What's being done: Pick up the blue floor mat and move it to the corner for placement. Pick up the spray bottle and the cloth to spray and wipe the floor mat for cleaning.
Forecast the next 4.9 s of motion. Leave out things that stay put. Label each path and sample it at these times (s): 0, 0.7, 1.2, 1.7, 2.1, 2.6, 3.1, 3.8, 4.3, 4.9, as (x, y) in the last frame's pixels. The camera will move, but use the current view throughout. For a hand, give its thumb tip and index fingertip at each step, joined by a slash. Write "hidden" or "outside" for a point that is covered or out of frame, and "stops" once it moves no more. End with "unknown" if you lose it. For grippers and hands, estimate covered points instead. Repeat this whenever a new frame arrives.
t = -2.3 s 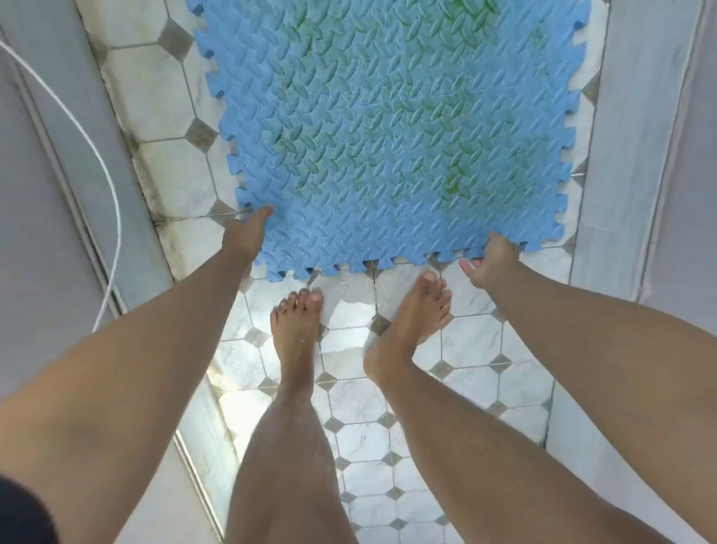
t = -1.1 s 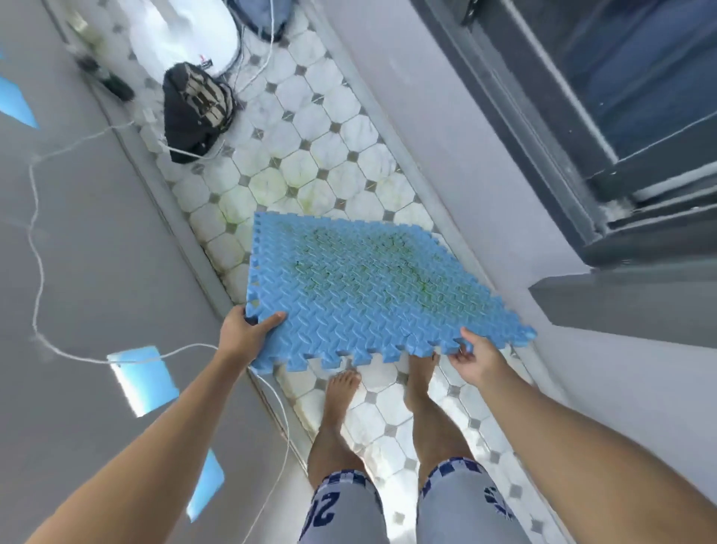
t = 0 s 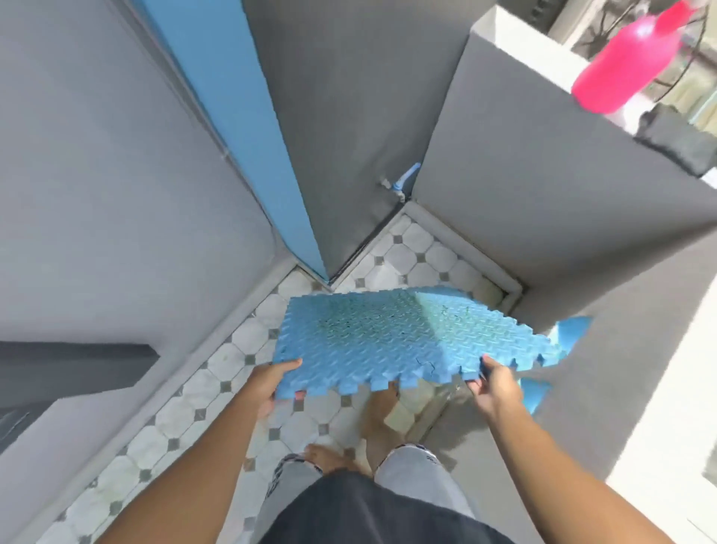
blue foam floor mat: (394, 328) (439, 307) (441, 275) (434, 280) (441, 278) (439, 283) (416, 303) stops
pink spray bottle: (630, 62) (630, 62) (630, 62) (630, 62) (630, 62) (630, 62) (630, 62) (642, 49) (653, 57) (446, 221)
dark gray cloth: (679, 139) (679, 139) (679, 139) (679, 139) (679, 139) (679, 139) (679, 139) (673, 135) (660, 145) (541, 238)
left hand: (304, 369)/(304, 365) (373, 258)/(368, 255) (382, 225)/(379, 217) (377, 233)/(374, 222) (393, 231)/(387, 217) (382, 246)/(376, 241) (415, 242)/(397, 240) (679, 39)/outside outside (524, 171)/(506, 185)
right hand: (477, 363)/(479, 358) (498, 314)/(502, 318) (481, 295)/(488, 303) (471, 312)/(476, 328) (484, 303)/(491, 317) (473, 308)/(483, 327) (476, 311)/(478, 316) (654, 140)/(691, 114) (649, 160)/(673, 128) (549, 237)/(546, 229)

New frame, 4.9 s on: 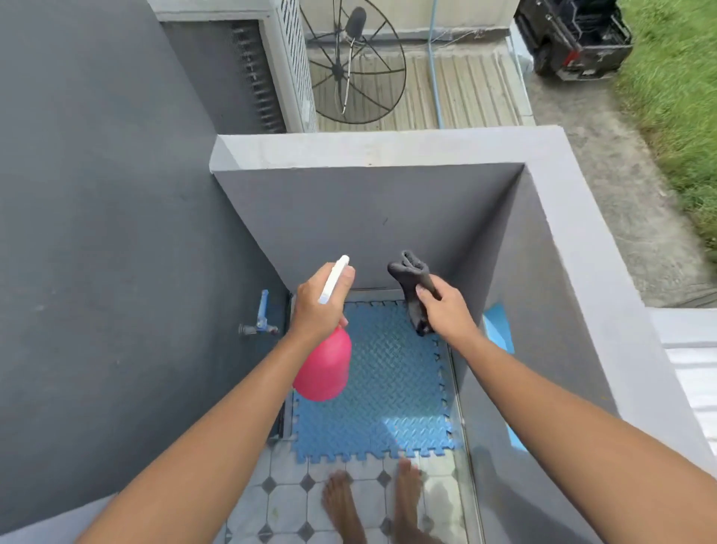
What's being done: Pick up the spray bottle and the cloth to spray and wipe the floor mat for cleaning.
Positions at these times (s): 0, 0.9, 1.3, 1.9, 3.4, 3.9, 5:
pink spray bottle: (324, 350) (307, 442) (300, 443) (298, 474) (301, 459) (297, 461) (290, 465)
dark gray cloth: (414, 287) (400, 377) (380, 345) (349, 353) (355, 377) (367, 361) (336, 443)
left hand: (350, 269)/(347, 287) (340, 400)/(329, 411) (330, 399)/(318, 410) (321, 430)/(310, 434) (331, 423)/(318, 428) (321, 422)/(318, 425) (324, 424)/(322, 426)
right hand: (419, 290)/(411, 282) (399, 376)/(396, 376) (377, 349)/(379, 351) (348, 362)/(349, 356) (359, 395)/(351, 383) (370, 379)/(366, 367) (352, 446)/(339, 446)

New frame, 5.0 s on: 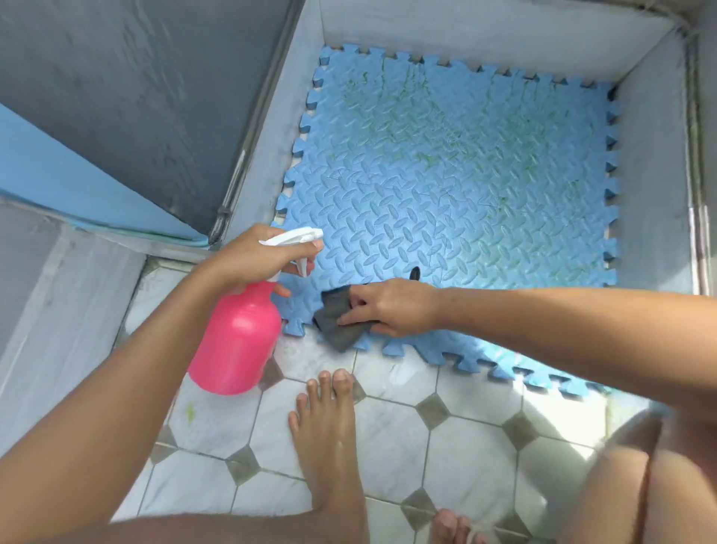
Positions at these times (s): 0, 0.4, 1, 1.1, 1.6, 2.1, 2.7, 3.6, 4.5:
pink spray bottle: (240, 330) (341, 262) (360, 259) (357, 258) (353, 252) (369, 268) (363, 262) (356, 256) (336, 252)
dark gray cloth: (343, 315) (611, 164) (582, 174) (555, 196) (515, 220) (574, 205) (565, 255) (514, 296) (524, 220)
left hand: (325, 247)/(319, 256) (447, 231)/(425, 239) (473, 224)/(441, 220) (467, 222)/(430, 220) (458, 210)/(431, 207) (474, 276)/(437, 258) (466, 245)/(430, 237) (463, 216)/(442, 218) (406, 168)/(391, 174)
right hand: (377, 325)/(348, 318) (610, 170)/(607, 171) (599, 187)/(599, 173) (561, 215)/(564, 195) (526, 234)/(520, 218) (590, 218)/(585, 202) (564, 277)/(571, 259) (545, 312)/(523, 301) (533, 226)/(548, 201)

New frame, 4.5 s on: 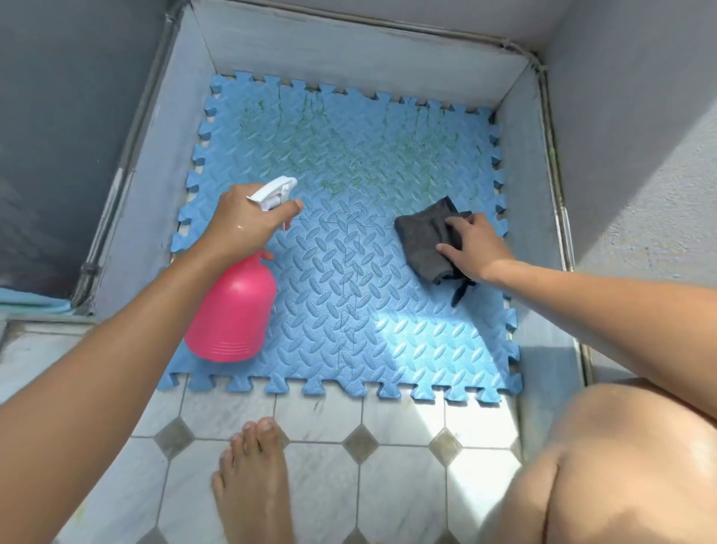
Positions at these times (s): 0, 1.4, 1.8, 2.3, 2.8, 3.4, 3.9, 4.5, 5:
pink spray bottle: (236, 296) (257, 274) (274, 242) (282, 246) (283, 252) (266, 253) (268, 204) (281, 181) (273, 176)
dark gray cloth: (431, 239) (460, 209) (460, 208) (459, 208) (458, 208) (458, 207) (425, 168) (464, 172) (461, 118)
left hand: (301, 203)/(291, 208) (339, 199)/(304, 210) (356, 160)/(318, 181) (354, 161)/(320, 178) (369, 196)/(332, 203) (342, 180)/(305, 188) (338, 128)/(305, 135) (359, 114)/(323, 120) (331, 102)/(299, 112)
right hand: (439, 244)/(450, 219) (459, 223)/(469, 219) (459, 222)/(468, 221) (459, 223)/(468, 222) (459, 224)/(468, 222) (460, 222)/(469, 223) (433, 179)/(437, 178) (468, 180)/(473, 187) (464, 117)/(479, 115)

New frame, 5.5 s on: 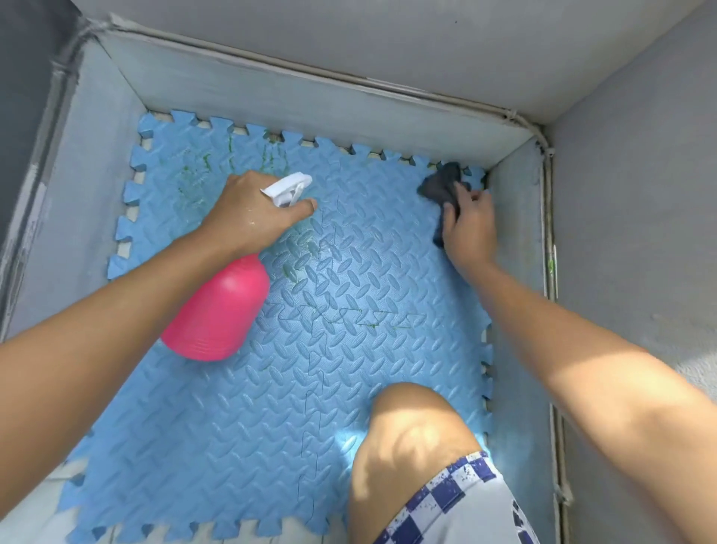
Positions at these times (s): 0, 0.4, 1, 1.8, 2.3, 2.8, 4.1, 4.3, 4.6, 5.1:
pink spray bottle: (224, 294) (225, 300) (147, 413) (110, 414) (114, 434) (105, 450) (91, 432) (81, 436) (74, 435) (75, 438)
dark gray cloth: (444, 188) (324, 272) (415, 172) (401, 182) (403, 181) (402, 182) (386, 177) (285, 173) (209, 337) (245, 287)
left hand: (314, 199)/(276, 216) (317, 206)/(281, 221) (197, 285)/(176, 312) (147, 273)/(119, 308) (203, 313)/(160, 339) (175, 306)/(136, 334) (167, 292)/(121, 324) (159, 293)/(122, 323) (126, 288)/(105, 310) (118, 285)/(83, 324)
right hand: (450, 205)/(460, 185) (343, 294)/(334, 267) (422, 190)/(431, 168) (403, 205)/(413, 178) (402, 207)/(413, 180) (403, 207)/(413, 179) (387, 199)/(401, 172) (287, 195)/(295, 172) (239, 344)/(220, 323) (265, 310)/(254, 286)

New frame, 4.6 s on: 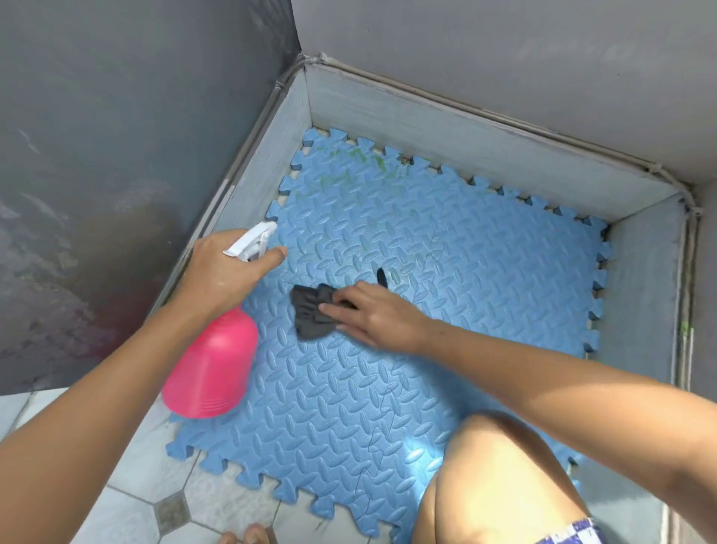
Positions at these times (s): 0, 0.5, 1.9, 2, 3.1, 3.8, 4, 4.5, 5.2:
pink spray bottle: (215, 350) (214, 353) (211, 354) (210, 356) (215, 362) (212, 374) (208, 374) (204, 373) (235, 340)
dark gray cloth: (316, 311) (356, 276) (318, 131) (310, 140) (375, 357) (448, 178) (372, 152) (302, 310) (336, 166)
left hand: (283, 244)/(256, 262) (275, 243)/(243, 267) (260, 240)/(231, 267) (262, 241)/(232, 267) (284, 256)/(253, 276) (271, 251)/(234, 289) (256, 250)/(220, 289) (252, 251)/(217, 286) (315, 236)/(288, 261)
right hand: (339, 324)/(327, 302) (368, 301)/(363, 277) (327, 144)/(330, 139) (311, 162)/(317, 154) (400, 351)/(379, 333) (452, 191)/(461, 178) (373, 169)/(384, 160) (325, 306)/(305, 291) (352, 182)/(356, 166)

